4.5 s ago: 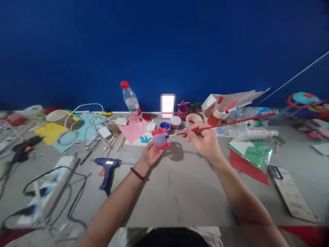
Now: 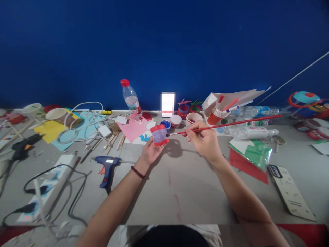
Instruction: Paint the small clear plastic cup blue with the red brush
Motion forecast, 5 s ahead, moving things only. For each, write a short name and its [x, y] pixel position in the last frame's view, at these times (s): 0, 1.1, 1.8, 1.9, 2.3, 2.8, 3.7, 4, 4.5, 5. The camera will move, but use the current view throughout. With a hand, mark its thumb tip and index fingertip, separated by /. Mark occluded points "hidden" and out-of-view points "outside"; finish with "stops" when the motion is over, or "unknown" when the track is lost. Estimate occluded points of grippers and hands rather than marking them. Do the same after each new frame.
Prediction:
small clear plastic cup with red rims: [159, 135] [161, 135] [165, 135] [166, 135] [165, 135] [163, 135] [165, 137] [165, 137] [168, 137] [165, 136]
long red paintbrush: [223, 126] [221, 126] [219, 133] [219, 135] [222, 134] [217, 124] [217, 123] [222, 121] [220, 129] [223, 127]
left hand: [154, 134]/[160, 132] [154, 133]/[160, 132] [161, 134]/[165, 132] [161, 134]/[165, 132] [160, 134]/[163, 132] [156, 134]/[161, 132] [161, 136]/[165, 133] [160, 136]/[164, 132] [164, 137]/[168, 135] [160, 135]/[164, 132]
right hand: [186, 130]/[188, 135] [185, 130]/[187, 136] [181, 136]/[182, 141] [180, 137]/[181, 141] [183, 136]/[184, 142] [186, 130]/[188, 135] [185, 128]/[188, 133] [188, 126]/[191, 132] [183, 133]/[185, 137] [185, 131]/[188, 135]

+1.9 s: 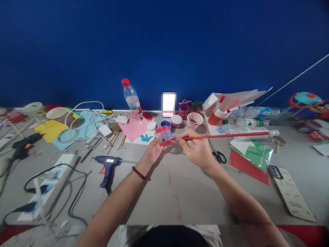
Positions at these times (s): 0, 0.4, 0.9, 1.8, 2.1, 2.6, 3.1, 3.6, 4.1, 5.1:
long red paintbrush: [218, 137] [221, 136] [217, 125] [216, 125] [221, 122] [220, 130] [222, 128] [230, 127] [218, 132] [222, 131]
right hand: [179, 138]/[180, 143] [182, 137]/[183, 143] [185, 131]/[187, 136] [184, 129]/[187, 134] [187, 127]/[190, 133] [182, 134]/[183, 138] [184, 132]/[186, 136] [188, 129]/[190, 134] [180, 136]/[181, 140] [183, 135]/[184, 139]

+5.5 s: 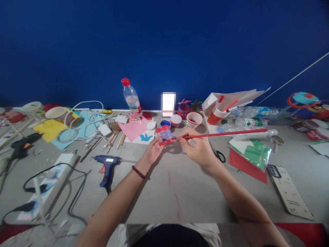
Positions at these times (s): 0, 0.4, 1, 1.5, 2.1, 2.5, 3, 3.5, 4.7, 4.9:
small clear plastic cup with red rims: [165, 135] [165, 135] [165, 136] [166, 137] [165, 137] [160, 140] stops
long red paintbrush: [217, 134] [230, 128] [220, 135] [226, 128] [225, 127] [228, 127] [224, 129] [223, 127] [228, 126] [224, 129]
left hand: [160, 134]/[164, 132] [160, 134]/[165, 132] [161, 136]/[165, 133] [162, 136]/[166, 134] [160, 135]/[163, 133] [152, 138]/[164, 136] stops
right hand: [180, 137]/[180, 142] [189, 132]/[190, 136] [181, 135]/[181, 139] [186, 130]/[187, 134] [187, 129]/[189, 134] [192, 128]/[192, 131] [189, 131]/[190, 135] [189, 130]/[190, 135] [191, 127]/[193, 133] [192, 129]/[192, 132]

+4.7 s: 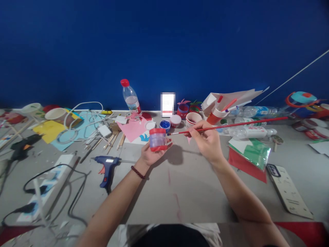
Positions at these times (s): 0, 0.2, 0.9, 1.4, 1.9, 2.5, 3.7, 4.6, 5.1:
small clear plastic cup with red rims: [158, 140] [157, 139] [156, 138] [157, 137] [157, 137] [165, 142] [170, 137] [174, 142] [174, 142]
long red paintbrush: [226, 126] [221, 129] [223, 128] [217, 131] [229, 130] [186, 150] [197, 152] [193, 153] [192, 153]
left hand: [151, 141]/[162, 138] [150, 140]/[162, 138] [149, 139]/[161, 135] [150, 138]/[162, 135] [149, 138]/[160, 135] [158, 140]/[166, 136] [157, 140]/[162, 130] [175, 153]/[163, 130] [174, 152]/[163, 130]
right hand: [189, 128]/[191, 134] [190, 130]/[190, 133] [187, 130]/[189, 135] [183, 133]/[185, 138] [189, 130]/[189, 136] [170, 155]/[170, 136] [178, 147]/[179, 133] [179, 151]/[175, 136] [180, 151]/[175, 139]

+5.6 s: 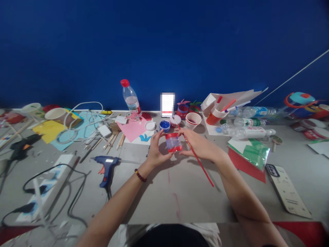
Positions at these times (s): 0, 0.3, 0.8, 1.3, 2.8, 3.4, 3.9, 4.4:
long red paintbrush: [194, 151] [202, 151] [202, 139] [217, 138] [183, 111] [182, 113] [184, 111] [180, 113]
right hand: [179, 152]/[176, 136] [180, 148]/[181, 133] [178, 153]/[190, 137] [190, 119]/[182, 117] [172, 116]/[173, 119] [170, 116]/[170, 119] [171, 115]/[173, 119] [171, 116]/[171, 121]

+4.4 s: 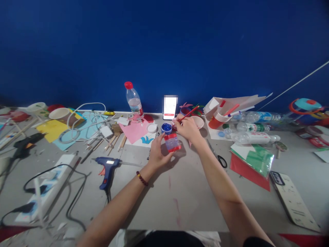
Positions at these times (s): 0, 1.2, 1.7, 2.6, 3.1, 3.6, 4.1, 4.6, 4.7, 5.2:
long red paintbrush: [185, 117] [186, 118] [186, 118] [186, 118] [194, 115] [224, 120] [211, 124] [212, 123] [213, 123] [208, 136]
right hand: [175, 120]/[175, 125] [173, 120]/[173, 124] [173, 120]/[174, 124] [173, 121]/[174, 124] [180, 115]/[182, 120] [197, 120]/[198, 123] [189, 130]/[190, 134] [191, 128]/[193, 132] [192, 128]/[194, 131] [184, 138]/[183, 142]

